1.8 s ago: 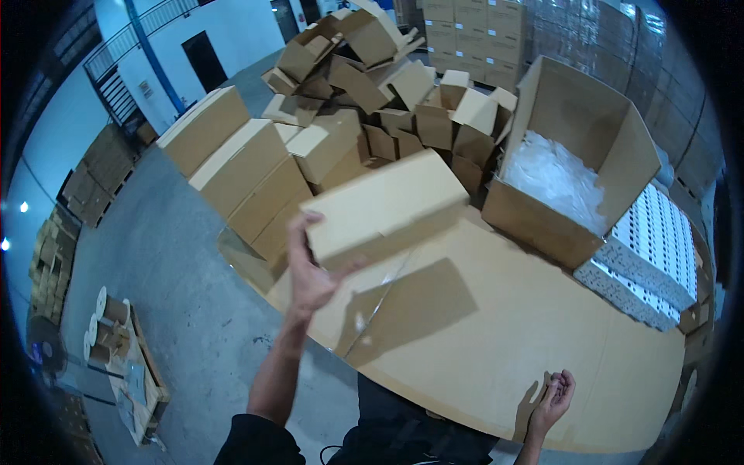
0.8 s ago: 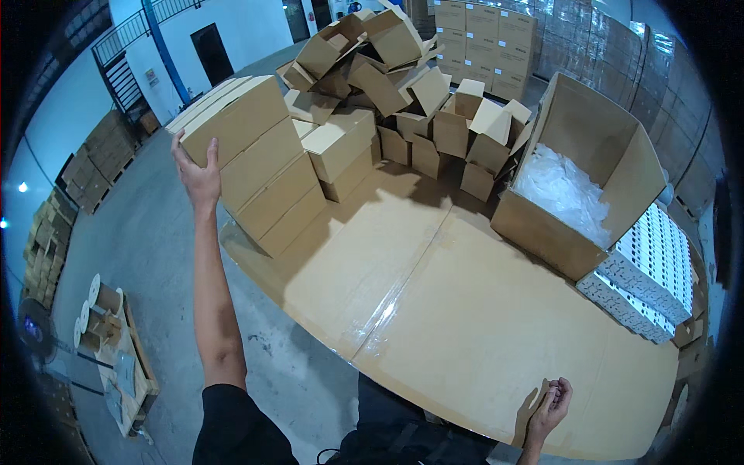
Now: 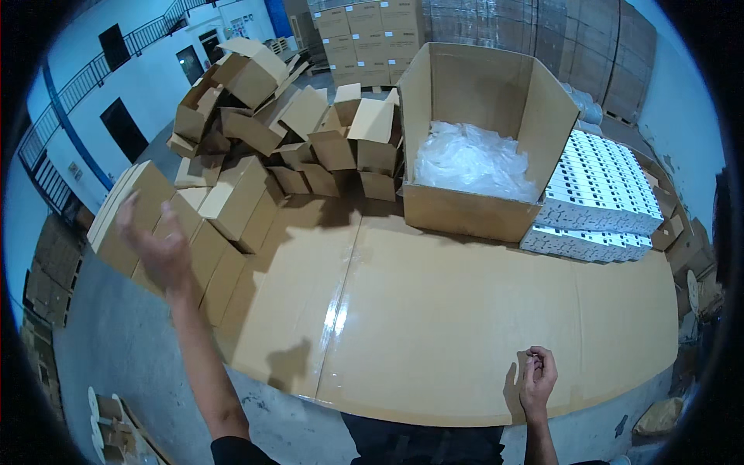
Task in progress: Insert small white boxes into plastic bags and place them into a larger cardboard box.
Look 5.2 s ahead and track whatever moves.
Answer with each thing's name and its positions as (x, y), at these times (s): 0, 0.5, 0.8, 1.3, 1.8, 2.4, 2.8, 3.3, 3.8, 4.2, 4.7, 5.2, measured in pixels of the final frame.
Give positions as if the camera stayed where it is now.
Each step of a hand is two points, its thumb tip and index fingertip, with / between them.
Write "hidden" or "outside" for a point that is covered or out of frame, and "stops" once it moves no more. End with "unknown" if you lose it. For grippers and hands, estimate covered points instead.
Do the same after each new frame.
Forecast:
open narrow cardboard box: (250, 74) (250, 74) (250, 74) (245, 77) (247, 36) outside (352, 250) (383, 295) (384, 272) (366, 251) (375, 241) (387, 246)
left hand: (165, 204)/(136, 197) (253, 63)/(229, 48) (256, 48)/(228, 31) (223, 51)/(211, 46) (218, 18)/(219, 15) outside (259, 204)/(251, 182) (356, 243)/(353, 220) (366, 318)/(341, 267) (329, 263)/(340, 263) (329, 247)/(341, 256) (382, 346)/(378, 330)
right hand: (533, 358)/(533, 352) (530, 360)/(530, 354) (529, 363)/(530, 356) (523, 361)/(525, 356) (525, 361)/(525, 357) (523, 354)/(523, 348) (483, 327)/(487, 303) (417, 317)/(432, 285) (398, 291)/(417, 261) (394, 268)/(414, 239) (403, 252)/(419, 230) (417, 266)/(436, 248)

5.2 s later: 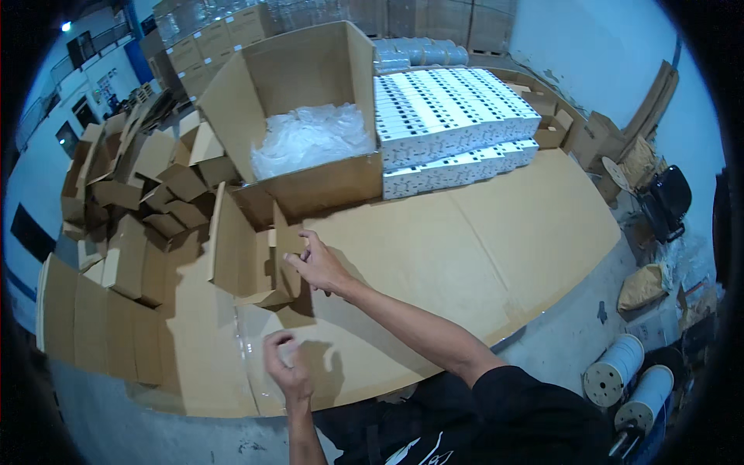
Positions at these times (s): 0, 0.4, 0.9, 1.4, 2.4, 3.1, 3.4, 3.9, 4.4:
small white box with logo: hidden hidden (531, 127) (527, 127) (399, 195) (353, 221) (352, 224) stops
left hand: (286, 342)/(277, 329) (367, 258)/(367, 247) (369, 264)/(370, 252) (386, 259)/(384, 249) (357, 233)/(361, 230) (342, 239)/(335, 226) (342, 244)/(334, 229) (317, 218)/(313, 210) (307, 110)/(292, 111)
right hand: (288, 256)/(304, 233) (407, 227)/(405, 215) (528, 139)/(528, 122) (530, 133)/(533, 119) (414, 204)/(411, 186) (372, 230)/(379, 220) (373, 233)/(378, 218) (383, 238)/(380, 211) (384, 237)/(384, 220)

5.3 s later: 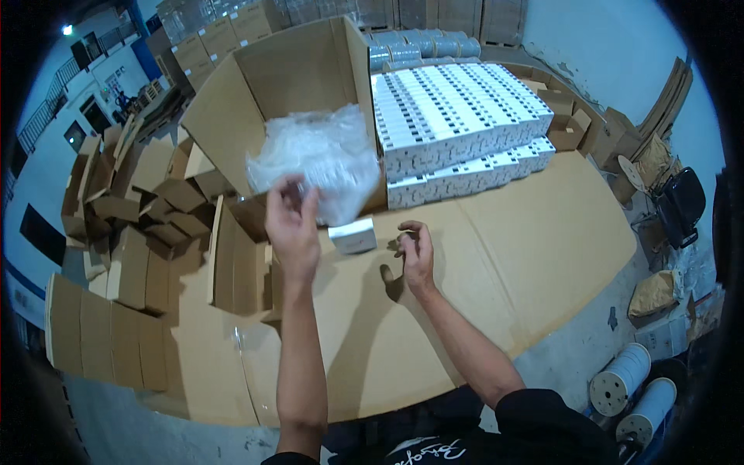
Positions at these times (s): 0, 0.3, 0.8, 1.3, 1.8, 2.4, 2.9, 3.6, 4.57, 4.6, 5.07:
small white box with logo: (352, 236) (352, 236) (352, 236) (352, 236) (352, 236) (352, 236) (352, 236) (352, 236) (354, 237) (354, 238) (376, 207)
clear plastic bag: (339, 189) (360, 277) (368, 285) (361, 277) (368, 273) (362, 278) (363, 278) (354, 279) (350, 270) (349, 271) (354, 275)
left hand: (314, 189)/(303, 174) (343, 272)/(337, 263) (336, 270)/(332, 266) (337, 279)/(341, 269) (346, 275)/(347, 283) (359, 282)/(349, 276) (372, 291)/(361, 275) (373, 294)/(357, 272) (361, 292)/(348, 276) stops
right hand: (403, 236)/(404, 227) (370, 274)/(372, 250) (377, 269)/(381, 257) (376, 275)/(375, 266) (382, 264)/(380, 261) (374, 270)/(380, 269) (371, 261)/(373, 249) (363, 287)/(354, 275) (372, 246)/(364, 222) (373, 245)/(365, 222) (395, 221)/(408, 209)

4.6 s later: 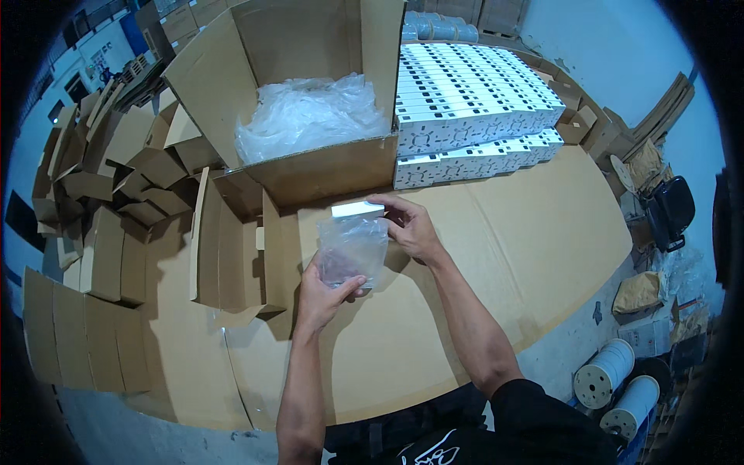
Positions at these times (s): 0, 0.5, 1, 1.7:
small white box with logo: (358, 216) (387, 183) (363, 218) (356, 244)
left hand: (363, 278)/(349, 259) (363, 283)/(349, 259) (359, 278)/(344, 258) (348, 262)/(344, 251)
right hand: (377, 225)/(369, 199) (407, 200)/(420, 187) (390, 215)/(397, 203) (375, 229)/(380, 219)

